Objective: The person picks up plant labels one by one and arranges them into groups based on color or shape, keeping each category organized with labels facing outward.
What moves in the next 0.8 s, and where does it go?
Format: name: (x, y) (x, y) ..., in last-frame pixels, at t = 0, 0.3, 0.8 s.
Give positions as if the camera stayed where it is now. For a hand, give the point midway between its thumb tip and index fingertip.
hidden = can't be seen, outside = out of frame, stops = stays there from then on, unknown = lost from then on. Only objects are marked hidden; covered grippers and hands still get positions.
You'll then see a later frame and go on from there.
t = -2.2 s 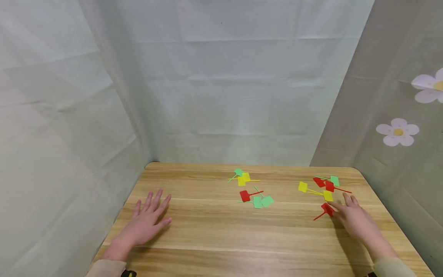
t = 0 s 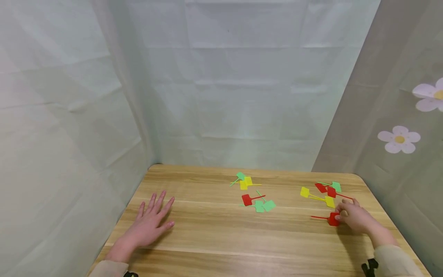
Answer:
red plant label: (332, 219) (328, 216) (315, 204)
right hand: (329, 217) (328, 216) (312, 205)

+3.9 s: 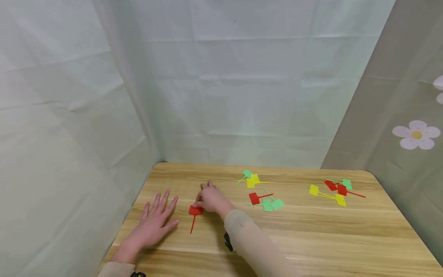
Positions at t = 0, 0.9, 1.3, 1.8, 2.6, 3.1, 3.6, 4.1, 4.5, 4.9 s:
right hand: (187, 207) (192, 199) (211, 196) (231, 200) (241, 200) (243, 201) (252, 198) (244, 197) stops

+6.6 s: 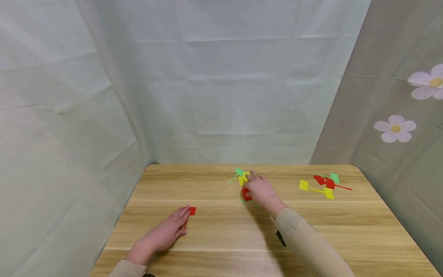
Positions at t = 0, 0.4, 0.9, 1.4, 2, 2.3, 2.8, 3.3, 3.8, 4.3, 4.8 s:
red plant label: (248, 195) (249, 195) (251, 195) (246, 193) (234, 202) (226, 207) (209, 210) (203, 214) stops
right hand: (237, 194) (237, 193) (241, 192) (238, 189) (229, 197) (223, 203) (206, 206) (203, 212) stops

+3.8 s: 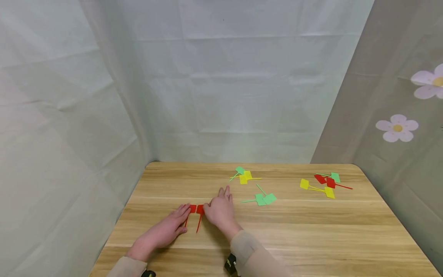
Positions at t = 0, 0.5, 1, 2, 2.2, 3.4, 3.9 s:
right hand: (201, 210) (201, 210) (201, 208) (202, 207) (202, 207) (204, 206) (216, 203)

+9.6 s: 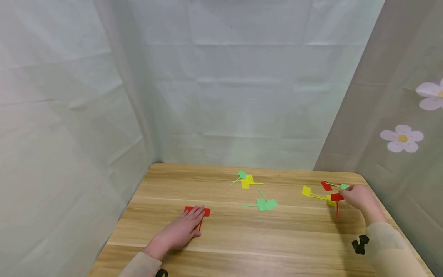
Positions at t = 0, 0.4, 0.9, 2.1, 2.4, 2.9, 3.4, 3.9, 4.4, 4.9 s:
red plant label: (337, 199) (308, 197) (278, 200) (221, 215) (217, 216) stops
right hand: (338, 195) (308, 194) (278, 196) (219, 211) (216, 209) stops

